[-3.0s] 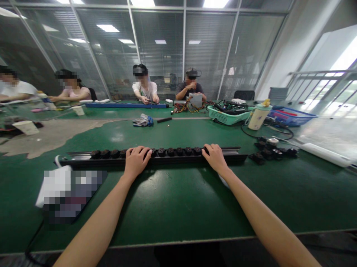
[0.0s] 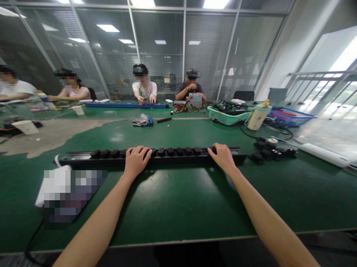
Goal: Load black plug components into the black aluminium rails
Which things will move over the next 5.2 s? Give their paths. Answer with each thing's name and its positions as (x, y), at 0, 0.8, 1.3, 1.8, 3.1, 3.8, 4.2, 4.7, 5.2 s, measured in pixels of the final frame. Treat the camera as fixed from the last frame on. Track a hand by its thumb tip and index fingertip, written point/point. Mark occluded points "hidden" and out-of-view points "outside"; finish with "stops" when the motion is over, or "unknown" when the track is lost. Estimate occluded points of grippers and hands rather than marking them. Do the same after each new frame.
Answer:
black plug component: (214, 151) (216, 150) (217, 150) (218, 150) (223, 150) (225, 149) stops
right hand: (209, 149)/(212, 149) (212, 148)/(215, 150) (213, 149)/(217, 150) (214, 148)/(217, 150) (219, 149)/(223, 149) (221, 149)/(225, 150) stops

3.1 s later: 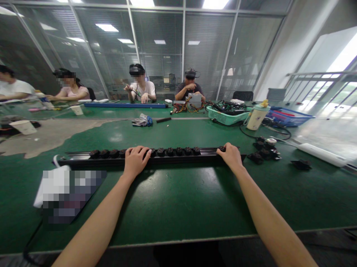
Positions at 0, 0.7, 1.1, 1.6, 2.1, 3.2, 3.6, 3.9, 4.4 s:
black plug component: (222, 150) (225, 149) (225, 149) (225, 149) (225, 149) (228, 149) (232, 149) (235, 149) (239, 149)
right hand: (218, 149)/(222, 149) (220, 149)/(225, 150) (221, 149)/(225, 150) (221, 149)/(225, 150) (221, 149)/(225, 149) (225, 149)/(230, 149) (230, 149)/(235, 149) (232, 149)/(238, 148) (235, 148)/(241, 148)

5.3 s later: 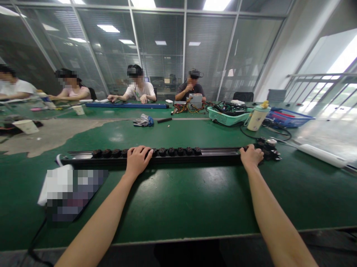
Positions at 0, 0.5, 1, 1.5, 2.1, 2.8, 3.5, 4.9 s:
black plug component: (245, 149) (246, 149) (255, 152) (283, 168) stops
right hand: (243, 148)/(247, 148) (243, 148)/(247, 148) (252, 151)/(255, 149) (255, 148)/(262, 142) (195, 150)/(196, 152) (195, 150)/(197, 151) (196, 150)/(198, 151) (200, 150)/(202, 150)

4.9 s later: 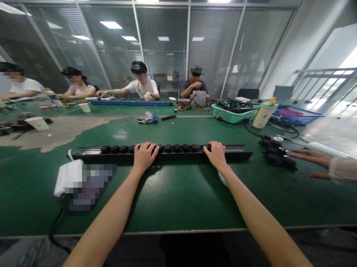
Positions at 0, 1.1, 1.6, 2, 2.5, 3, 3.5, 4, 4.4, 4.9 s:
black plug component: (209, 148) (209, 147) (211, 147) (211, 147) (213, 147) (213, 147) (214, 147) (216, 147) stops
right hand: (205, 146)/(207, 146) (206, 146)/(208, 147) (207, 146)/(210, 147) (208, 146)/(210, 147) (209, 146)/(211, 147) (209, 146)/(211, 147) (211, 146)/(213, 147) (212, 147)/(215, 146) stops

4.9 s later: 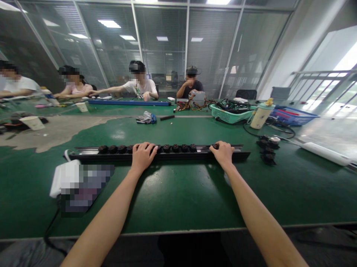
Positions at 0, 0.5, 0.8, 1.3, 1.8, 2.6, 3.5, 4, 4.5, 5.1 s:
black plug component: (216, 147) (217, 147) (218, 146) (220, 146) (224, 147) (228, 147) (234, 147) (236, 147) (239, 147) (242, 146)
right hand: (212, 146)/(215, 146) (213, 146)/(216, 146) (214, 146)/(217, 146) (216, 146)/(219, 146) (220, 146)/(224, 146) (224, 146)/(227, 146) (230, 146)/(234, 146) (232, 146)/(236, 146) (236, 146)/(240, 145) (236, 146)/(240, 145)

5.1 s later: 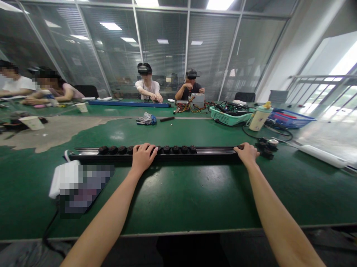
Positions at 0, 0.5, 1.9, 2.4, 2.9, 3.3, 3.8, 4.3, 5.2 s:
black plug component: (241, 148) (245, 148) (262, 156) stops
right hand: (236, 148)/(240, 147) (240, 148)/(243, 147) (212, 144)/(211, 140) (188, 150)/(190, 148) (191, 150)/(191, 145) (191, 149)/(190, 146) (191, 149)/(191, 146) (193, 149)/(193, 147) (195, 148)/(197, 147)

